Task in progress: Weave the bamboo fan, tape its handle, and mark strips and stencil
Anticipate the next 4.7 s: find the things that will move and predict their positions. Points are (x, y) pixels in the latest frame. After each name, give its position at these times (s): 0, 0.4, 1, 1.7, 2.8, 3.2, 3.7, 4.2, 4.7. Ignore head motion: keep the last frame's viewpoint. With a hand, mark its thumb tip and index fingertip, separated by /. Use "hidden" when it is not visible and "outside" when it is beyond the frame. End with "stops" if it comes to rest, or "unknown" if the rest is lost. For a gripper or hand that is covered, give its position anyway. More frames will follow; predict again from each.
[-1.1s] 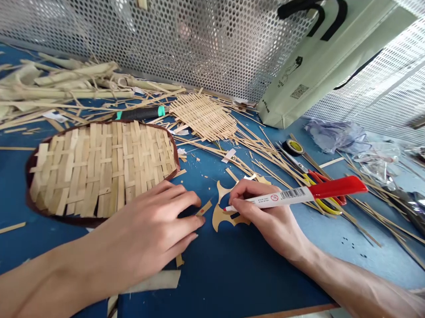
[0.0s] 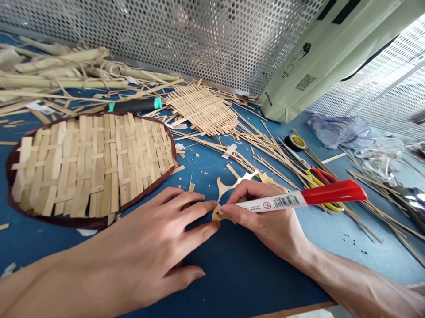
right hand: (216, 204)/(231, 212) (222, 201)/(235, 217) (226, 198)/(238, 214) (224, 200)/(236, 215) (224, 201)/(235, 216) (228, 196)/(240, 213) (231, 194)/(244, 212) (232, 193)/(246, 211) (232, 200)/(248, 217)

